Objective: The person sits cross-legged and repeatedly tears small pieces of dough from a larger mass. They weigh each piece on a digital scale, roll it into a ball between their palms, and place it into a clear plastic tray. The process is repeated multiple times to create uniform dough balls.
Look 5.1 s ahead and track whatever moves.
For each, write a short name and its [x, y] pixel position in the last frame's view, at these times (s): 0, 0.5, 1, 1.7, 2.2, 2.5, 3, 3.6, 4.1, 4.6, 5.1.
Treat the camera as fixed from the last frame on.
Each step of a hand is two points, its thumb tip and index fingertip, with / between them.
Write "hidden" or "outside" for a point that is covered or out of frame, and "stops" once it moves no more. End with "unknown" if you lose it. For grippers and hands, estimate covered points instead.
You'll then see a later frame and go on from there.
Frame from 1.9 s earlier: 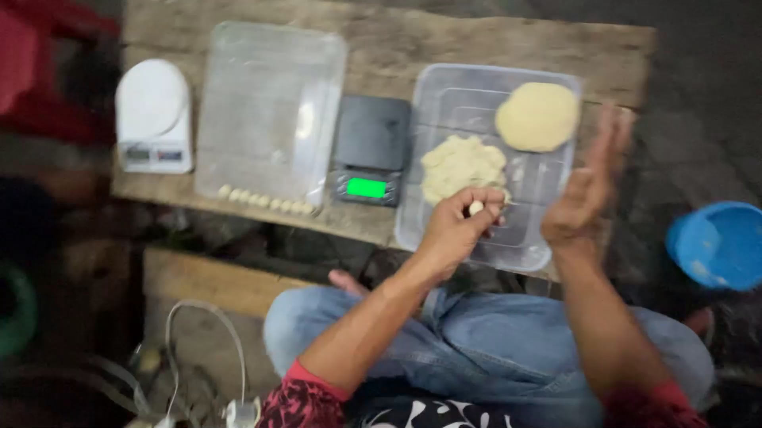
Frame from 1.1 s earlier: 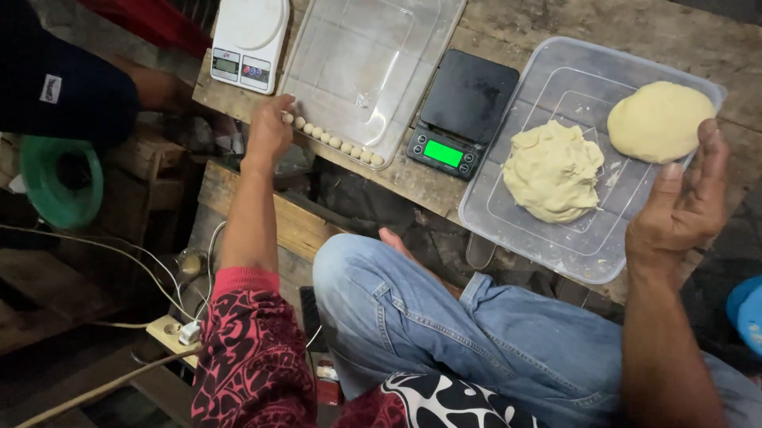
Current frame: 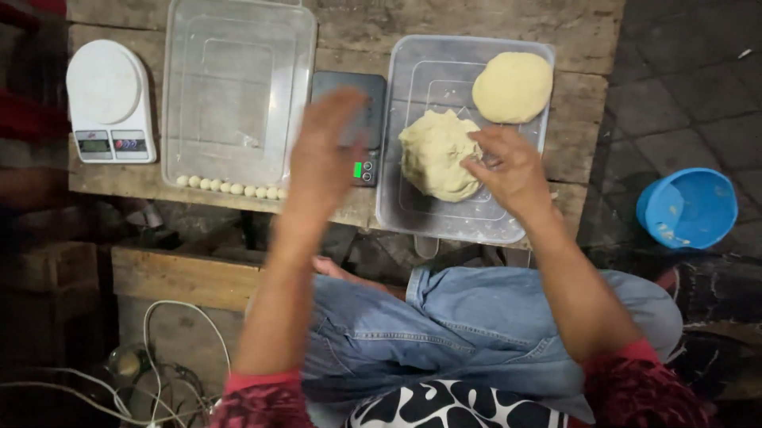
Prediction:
small dough ball: hidden hidden hidden hidden [494, 161] [487, 127] [434, 117] [347, 107] [351, 112] stops
left hand: [359, 140]/[362, 102] [459, 167]/[461, 139] [460, 158]/[466, 136] [472, 151]/[475, 143] [458, 148]/[468, 140] [463, 175]/[458, 110] [437, 119]/[437, 106] [354, 112]/[340, 101] [304, 91]/[303, 75] [447, 137]/[451, 118] [466, 150]/[471, 140]
right hand: [463, 163]/[471, 137] [466, 155]/[471, 142] [482, 153]/[488, 135] [477, 152]/[485, 136] [489, 165]/[494, 153] [514, 133]/[501, 113] [505, 132]/[519, 96] [514, 124]/[510, 111] [510, 125]/[508, 115] [469, 159]/[475, 143] [480, 141]/[491, 135]

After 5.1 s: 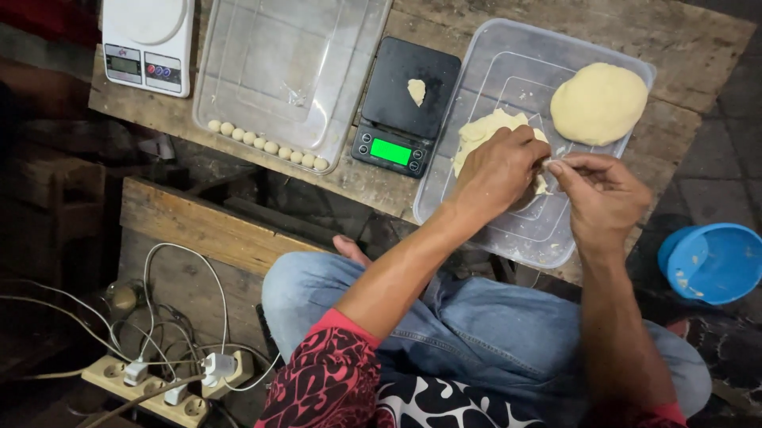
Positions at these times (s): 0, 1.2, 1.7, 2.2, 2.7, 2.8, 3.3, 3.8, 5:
small dough ball: [417, 92] [422, 90] [423, 93] [540, 158] [546, 155] [550, 156] [555, 160] [551, 167] [563, 151]
left hand: [535, 165]/[543, 155] [417, 95]/[420, 89] [422, 99]/[415, 89] [543, 162]/[541, 146] [542, 155]/[543, 142] [547, 158]/[551, 147] [550, 156]/[556, 137] [549, 155]/[543, 157] [554, 142]/[557, 138]
right hand: [555, 160]/[570, 156] [586, 155]/[590, 133] [565, 161]/[572, 141] [543, 170]/[555, 155] [548, 168]/[569, 142] [551, 168]/[572, 143] [556, 164]/[562, 156] [551, 173]/[562, 159] [578, 160]/[597, 145]

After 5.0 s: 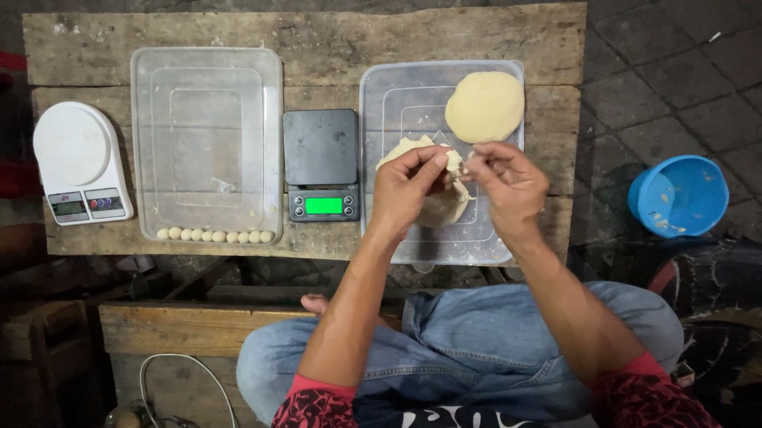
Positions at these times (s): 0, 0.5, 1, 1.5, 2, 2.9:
left hand: [444, 155]/[447, 150] [450, 160]/[444, 143] [451, 162]/[451, 152] [447, 154]/[478, 145] [471, 270]/[489, 260] outside
right hand: [472, 163]/[482, 145] [471, 165]/[486, 137] [471, 170]/[480, 144] [485, 193]/[458, 148] [501, 348]/[475, 241] outside

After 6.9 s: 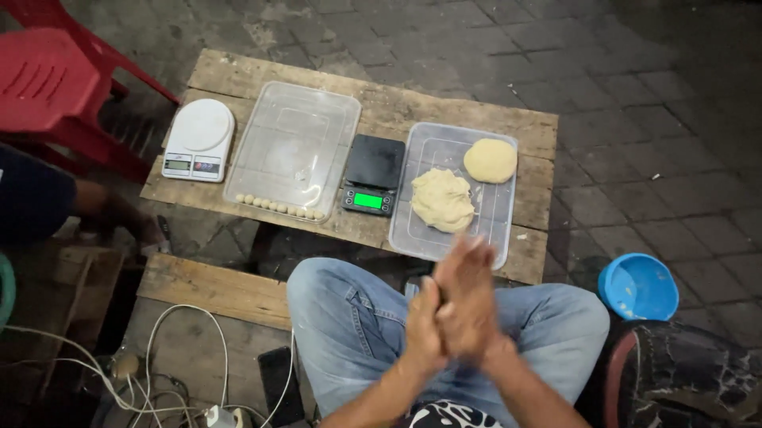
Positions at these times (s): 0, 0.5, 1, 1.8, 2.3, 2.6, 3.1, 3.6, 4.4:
small dough ball: hidden hidden hidden hidden [349, 198] [222, 183] [228, 193] stops
left hand: [429, 293]/[444, 256] [412, 273]/[432, 236] [472, 315]/[465, 244] [391, 219]/[392, 223] [361, 197]/[359, 191] [230, 185]/[231, 175] [224, 196]/[233, 184] [215, 195]/[222, 172] [437, 229]/[440, 218]
right hand: [441, 316]/[450, 247] [427, 381]/[415, 317] [469, 305]/[478, 242] [536, 338]/[525, 370] [470, 303]/[478, 321] [430, 287]/[436, 306] [424, 283]/[433, 302] [425, 284]/[432, 300] [464, 207]/[484, 200]

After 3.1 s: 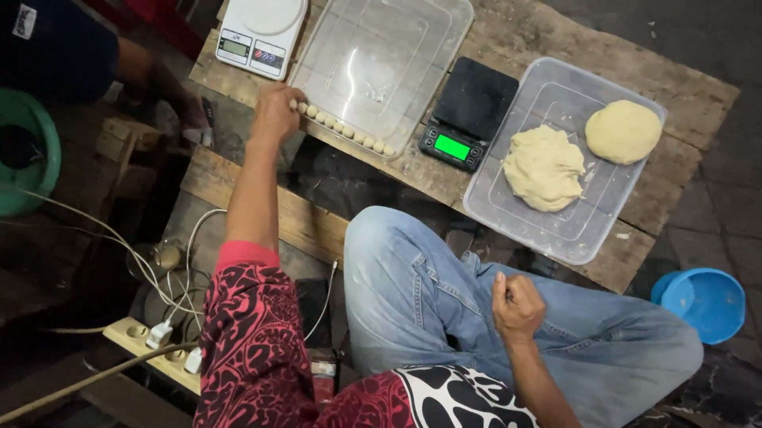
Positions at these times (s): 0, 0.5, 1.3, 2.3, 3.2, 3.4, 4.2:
small torn dough piece: hidden hidden hidden hidden [575, 210] [576, 215] [607, 212]
left hand: [288, 106]/[301, 94] [281, 106]/[293, 78] [535, 215]/[543, 202] [542, 214]/[560, 202] [535, 217]/[558, 202] [538, 218]/[561, 204] [539, 216]/[561, 197]
right hand: [502, 275]/[505, 298] [504, 277]/[505, 295] [575, 194]/[600, 190] [578, 189]/[586, 195] [568, 211]/[579, 201] [568, 213]/[579, 207] [606, 212]/[616, 205]

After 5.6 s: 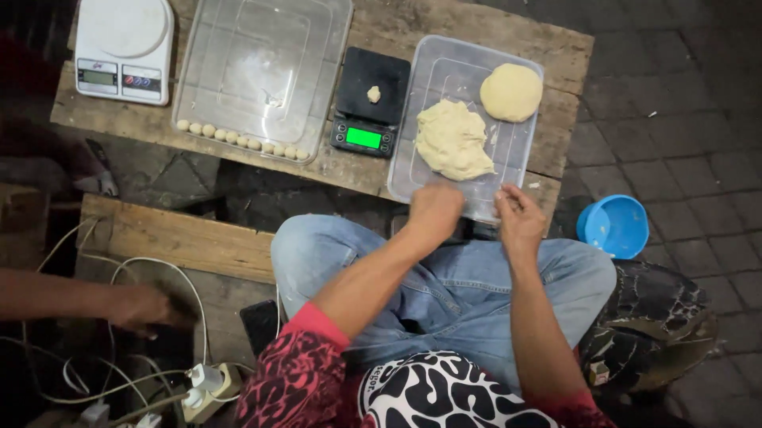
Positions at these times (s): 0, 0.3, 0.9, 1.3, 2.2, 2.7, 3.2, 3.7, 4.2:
small torn dough piece: [374, 94] [374, 94] [374, 94] [374, 94] [374, 94] [374, 94] [374, 94] [377, 89] [439, 105]
left hand: [448, 208]/[449, 207] [448, 203]/[451, 206] [449, 199]/[452, 204] [450, 179]/[451, 186] [442, 174]/[438, 175] [496, 174]/[490, 157] [441, 111]/[441, 107] [376, 94]/[375, 94] [441, 105]/[440, 96]
right hand: [498, 196]/[504, 186] [493, 178]/[505, 168] [486, 179]/[492, 176] [491, 178]/[494, 178] [495, 170]/[498, 170] [520, 165]/[499, 167] [515, 127]/[490, 135] [493, 109]/[481, 118] [468, 124]/[471, 105]

